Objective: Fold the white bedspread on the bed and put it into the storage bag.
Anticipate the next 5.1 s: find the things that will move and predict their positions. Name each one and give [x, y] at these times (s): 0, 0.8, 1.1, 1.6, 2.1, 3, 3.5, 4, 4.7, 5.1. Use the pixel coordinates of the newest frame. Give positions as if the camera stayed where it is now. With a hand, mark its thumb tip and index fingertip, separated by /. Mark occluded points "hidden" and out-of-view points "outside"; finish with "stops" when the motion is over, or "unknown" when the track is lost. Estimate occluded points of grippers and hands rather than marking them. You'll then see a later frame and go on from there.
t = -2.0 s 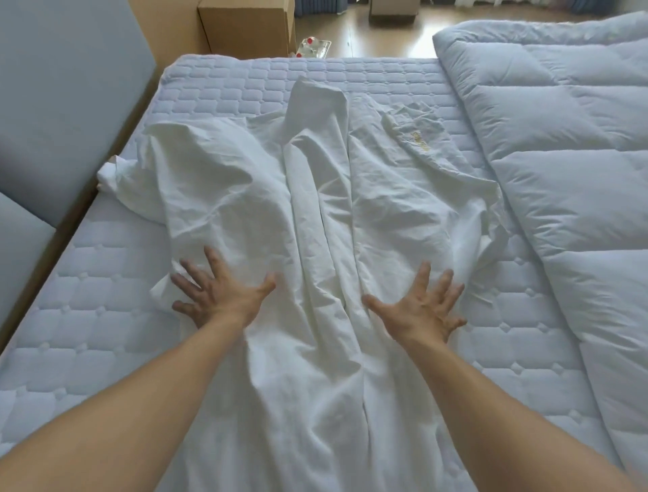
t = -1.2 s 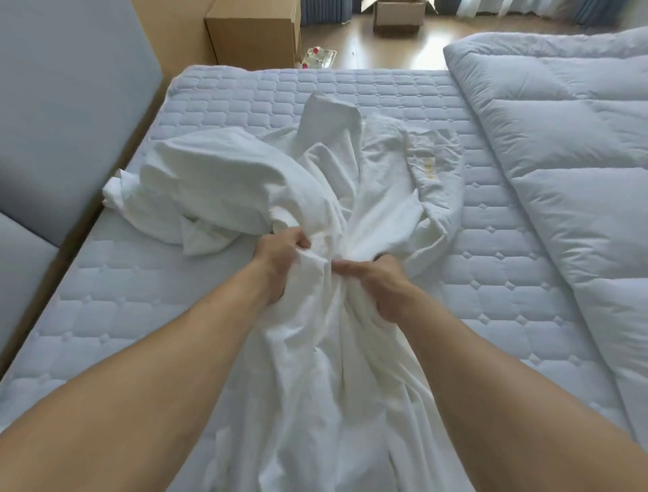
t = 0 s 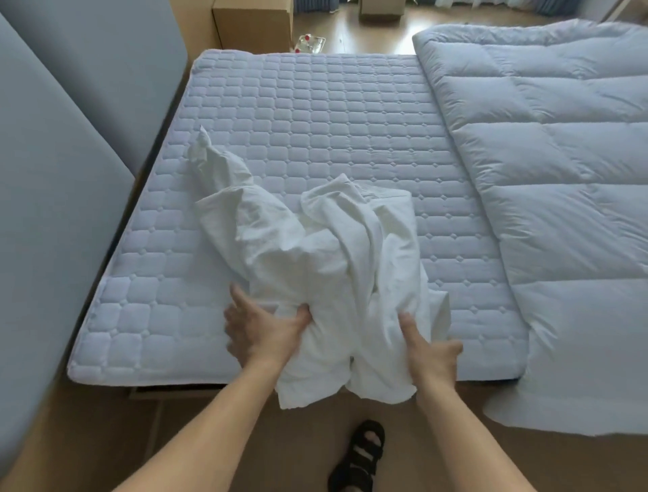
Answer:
white bedspread: [326, 284] [332, 280] [336, 260] [328, 237] [324, 228] [321, 223] [322, 220] [347, 202] [343, 284] [341, 289]
left hand: [312, 303]/[243, 285] [327, 292]/[262, 285] [329, 263]/[299, 253] [327, 259]/[287, 259] [324, 239]/[316, 226] [276, 185]/[229, 178] [300, 171]/[298, 171] [321, 155]/[309, 191] [339, 269]/[326, 236] [323, 252]/[289, 240]
right hand: [397, 310]/[433, 332] [352, 304]/[418, 287] [354, 272]/[397, 256] [353, 262]/[383, 256] [343, 237]/[349, 227] [343, 192]/[384, 171] [348, 188]/[352, 185] [379, 149]/[377, 165] [339, 268]/[346, 230] [339, 265]/[363, 237]

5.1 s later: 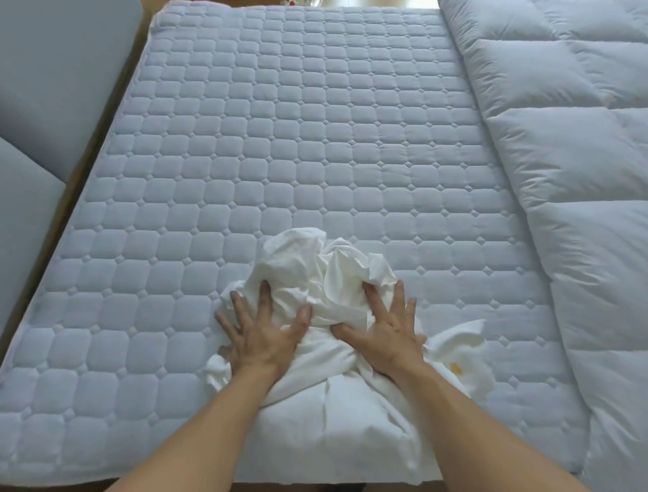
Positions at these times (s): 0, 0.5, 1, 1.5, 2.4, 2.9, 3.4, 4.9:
white bedspread: [334, 360] [333, 344] [341, 299] [348, 301] [356, 311] [336, 325] [339, 339] [336, 329]
left hand: [311, 307]/[265, 281] [322, 304]/[303, 275] [337, 270]/[315, 262] [329, 241]/[314, 269] [342, 288]/[316, 248] [312, 308]/[292, 280] [306, 306]/[279, 248] [310, 247]/[296, 266]
right hand: [333, 327]/[366, 279] [333, 328]/[348, 277] [344, 306]/[370, 252] [363, 250]/[390, 218] [423, 228]/[442, 220] [329, 291]/[333, 218] [329, 305]/[340, 273] [351, 261]/[358, 275]

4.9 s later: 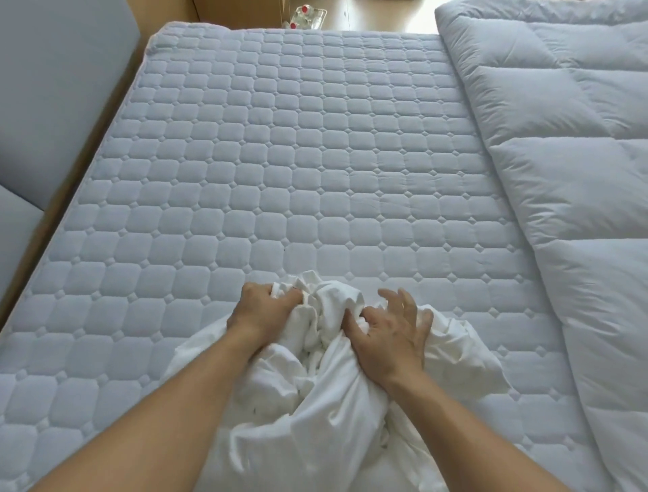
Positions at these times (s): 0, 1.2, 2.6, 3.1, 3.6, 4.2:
white bedspread: [329, 385] [306, 343] [315, 370] [294, 369] [298, 380] [296, 386]
left hand: [301, 289]/[286, 310] [283, 321]/[261, 272] [317, 340]/[294, 316] [246, 289]/[284, 305] [320, 336]/[304, 283] [279, 314]/[277, 300]
right hand: [346, 310]/[354, 319] [325, 304]/[344, 308] [346, 338]/[393, 323] [278, 395]/[304, 374] [209, 481]/[270, 392] [318, 365]/[392, 342]

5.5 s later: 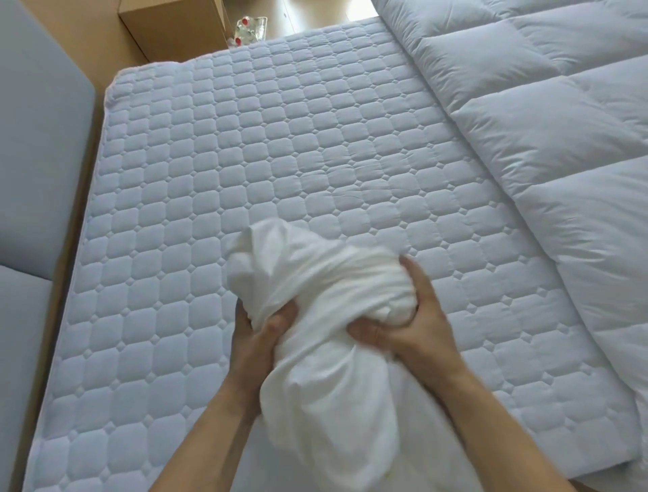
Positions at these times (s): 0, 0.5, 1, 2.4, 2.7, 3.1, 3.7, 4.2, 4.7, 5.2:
white bedspread: [334, 345] [327, 357] [341, 364] [356, 374] [421, 342] hidden hidden hidden hidden hidden
left hand: [296, 312]/[272, 280] [272, 336]/[216, 313] [312, 303]/[284, 280] [326, 347]/[297, 295] [381, 300]/[323, 189] unknown
right hand: [349, 341]/[393, 254] [338, 362]/[367, 281] [334, 357]/[355, 282] [365, 342]/[399, 277] [453, 299]/[520, 189] unknown

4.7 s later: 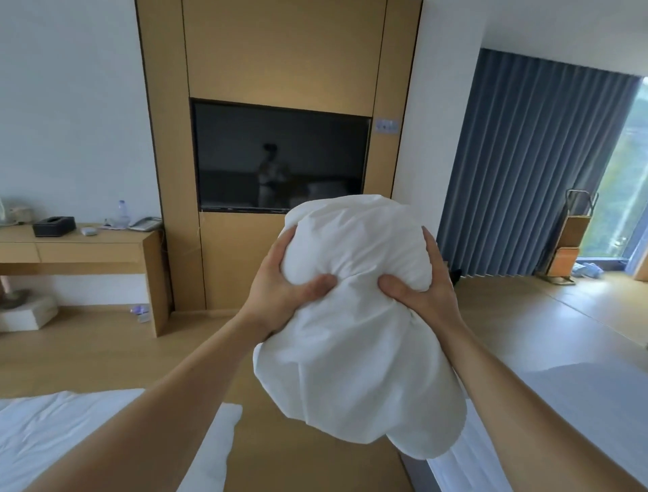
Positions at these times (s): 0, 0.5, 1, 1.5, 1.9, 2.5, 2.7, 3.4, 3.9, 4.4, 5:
white bedspread: [357, 317] [371, 236] [358, 210] [396, 203] [423, 198] [472, 198] [491, 197] [532, 194] [566, 195] [580, 195] [606, 196]
left hand: [335, 279]/[301, 222] [359, 214]/[336, 187] [350, 194]/[340, 176] [392, 189]/[383, 175] [420, 187]/[413, 175] [470, 187]/[467, 176] [488, 185]/[487, 176] [530, 185]/[530, 177] [564, 187]/[564, 180] [578, 187]/[577, 180] [604, 188]/[603, 181]
right hand: [379, 280]/[421, 221] [383, 213]/[410, 184] [366, 194]/[388, 177] [403, 189]/[424, 178] [430, 188]/[449, 177] [478, 188]/[501, 181] [498, 187]/[521, 180] [538, 186]/[559, 179] [574, 188]/[591, 181] [587, 186]/[605, 181] [614, 188]/[632, 184]

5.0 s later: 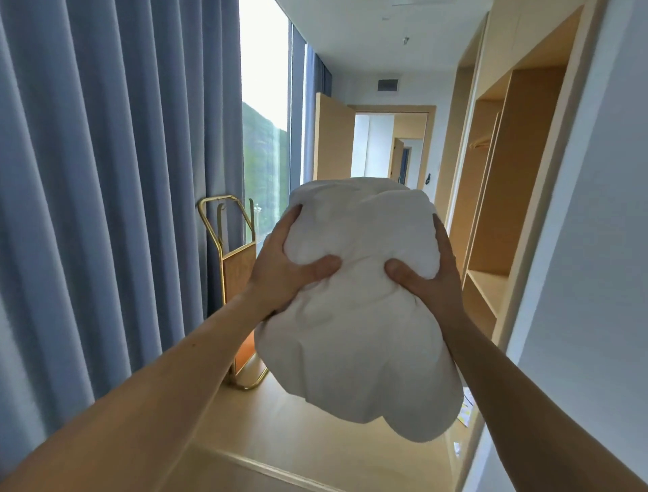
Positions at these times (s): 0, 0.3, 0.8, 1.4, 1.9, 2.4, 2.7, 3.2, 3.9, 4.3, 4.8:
white bedspread: [360, 301] [349, 249] [349, 222] [374, 202] [373, 194] [380, 192] [376, 191] [374, 189] [380, 192] [380, 203] [380, 225]
left hand: [340, 258]/[306, 200] [336, 221]/[312, 186] [341, 204]/[331, 183] [368, 189]/[362, 173] [369, 185]/[365, 173] [376, 185]/[370, 174] [373, 185]/[367, 175] [372, 183]/[368, 176] [378, 187]/[374, 182] [379, 198]/[375, 195] [378, 222]/[372, 223]
right hand: [391, 253]/[429, 209] [367, 215]/[391, 190] [360, 204]/[382, 188] [381, 189]/[396, 178] [379, 185]/[391, 175] [384, 184]/[393, 176] [380, 183]/[388, 176] [378, 182]/[387, 177] [383, 188]/[391, 183] [383, 198]/[390, 197] [382, 222]/[386, 224]

